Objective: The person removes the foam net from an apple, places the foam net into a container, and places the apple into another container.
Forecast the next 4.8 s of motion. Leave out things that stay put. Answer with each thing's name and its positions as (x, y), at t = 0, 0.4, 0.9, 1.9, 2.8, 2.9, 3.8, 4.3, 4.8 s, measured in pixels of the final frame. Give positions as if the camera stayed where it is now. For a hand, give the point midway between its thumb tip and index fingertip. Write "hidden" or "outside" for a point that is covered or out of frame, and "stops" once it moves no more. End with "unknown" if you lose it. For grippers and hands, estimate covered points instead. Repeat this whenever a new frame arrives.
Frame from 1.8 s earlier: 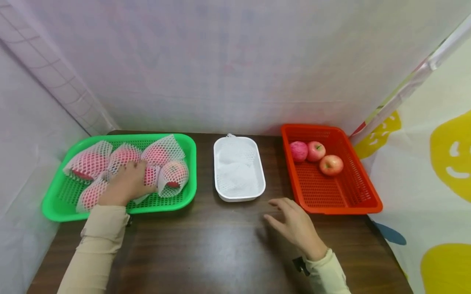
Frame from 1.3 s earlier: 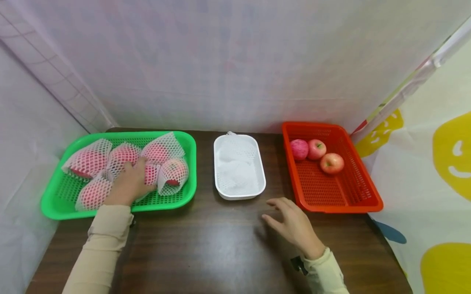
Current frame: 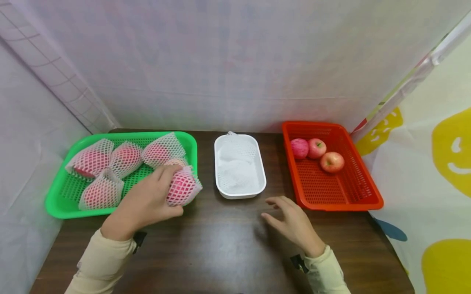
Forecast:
red apple: (180, 187) (208, 213) (219, 228) (233, 230) (250, 218) (253, 216) stops
white foam net: (185, 186) (212, 212) (222, 227) (234, 233) (225, 211) (227, 205) (234, 141) (241, 163) (241, 167)
left hand: (179, 186) (208, 211) (218, 225) (231, 226) (212, 208) (211, 201) (224, 143) (232, 163) (231, 172)
right hand: (262, 208) (262, 209) (258, 214) (232, 224) (248, 216) (252, 214) (256, 215) stops

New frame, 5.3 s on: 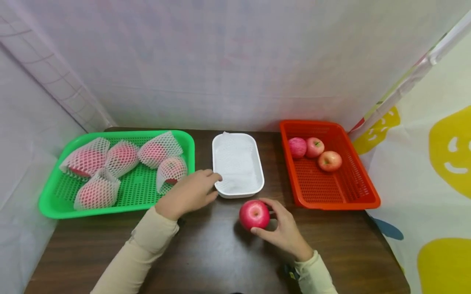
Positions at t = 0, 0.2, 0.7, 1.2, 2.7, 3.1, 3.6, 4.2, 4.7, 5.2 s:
red apple: (254, 215) (253, 215) (258, 209) (305, 161) (301, 166) stops
left hand: (218, 186) (212, 205) (209, 221) (209, 226) (210, 230) (211, 229) (213, 227) (187, 187) (158, 146) (157, 151)
right hand: (253, 213) (253, 214) (258, 208) (301, 161) (300, 158) (294, 172) (272, 202) (264, 206) (262, 209) (259, 210)

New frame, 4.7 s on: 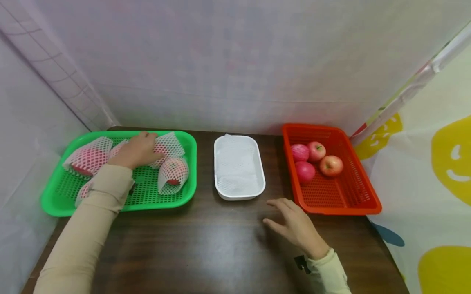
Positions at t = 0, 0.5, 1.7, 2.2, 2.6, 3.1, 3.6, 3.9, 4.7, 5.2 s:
red apple: (159, 152) (159, 151) (153, 150) (178, 172) (210, 209) (213, 224) (224, 222) (228, 222) (241, 218) (266, 208)
white foam net: (168, 148) (168, 147) (163, 147) (190, 170) (220, 208) (223, 223) (229, 221) (233, 221) (236, 220) (230, 208)
left hand: (160, 146) (159, 151) (154, 151) (178, 171) (207, 205) (211, 220) (220, 219) (224, 219) (220, 223) (207, 207)
right hand: (263, 211) (260, 213) (257, 212) (258, 212) (257, 213) (253, 216) (240, 220) (238, 223) (244, 219) (266, 208)

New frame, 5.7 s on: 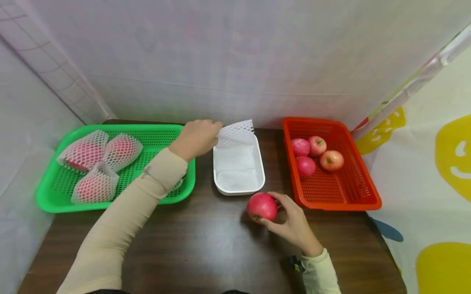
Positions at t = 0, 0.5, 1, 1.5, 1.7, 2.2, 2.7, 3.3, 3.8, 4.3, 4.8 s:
red apple: (262, 207) (261, 208) (262, 208) (264, 208) (264, 207) (297, 186) (329, 166) (323, 172) (327, 182) stops
white foam net: (235, 132) (241, 151) stops
left hand: (214, 135) (228, 148) (225, 152) (213, 183) (212, 201) (211, 212) (207, 218) (206, 223) (206, 223) (209, 221) (211, 221)
right hand: (262, 207) (261, 208) (263, 208) (263, 208) (263, 207) (297, 187) (328, 165) (322, 169) (324, 165) (311, 177) (278, 204)

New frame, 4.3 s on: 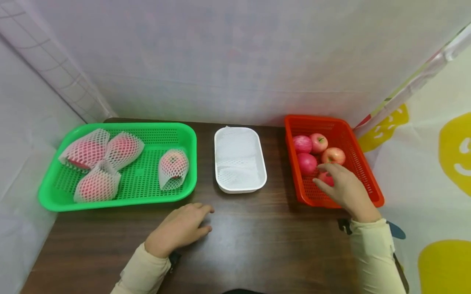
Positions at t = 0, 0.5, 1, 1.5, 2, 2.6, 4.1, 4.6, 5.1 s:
red apple: (124, 148) (124, 148) (124, 148) (124, 148) (132, 148) (144, 144) (226, 223) (228, 221) (233, 221)
white foam net: (123, 150) (123, 150) (123, 150) (123, 150) (137, 148) (149, 144) (230, 224) (233, 222) (236, 224)
left hand: (211, 219) (212, 219) (169, 163) (133, 150) (130, 146) (142, 143) (225, 218) (227, 218) (232, 217)
right hand: (313, 175) (280, 202) (277, 202) (274, 204) (273, 206) (272, 206) (263, 212) (246, 218) (238, 218)

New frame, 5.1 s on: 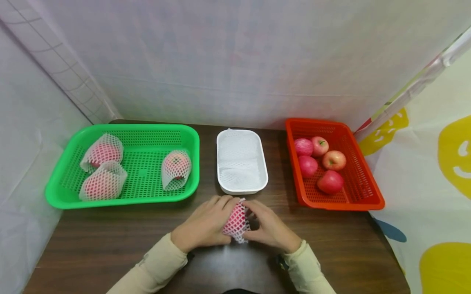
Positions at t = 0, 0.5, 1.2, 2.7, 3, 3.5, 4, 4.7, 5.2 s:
red apple: (235, 220) (239, 219) (250, 213) (255, 213) (255, 213) (256, 212) (298, 186) (314, 186) (313, 185)
white foam net: (237, 222) (238, 223) (226, 212) (249, 161) (243, 161) stops
left hand: (233, 216) (235, 216) (219, 207) (240, 165) (236, 160) (216, 200) (214, 204) (210, 210) (210, 207)
right hand: (239, 218) (239, 215) (248, 212) (254, 212) (254, 212) (255, 211) (298, 187) (311, 187) (308, 181)

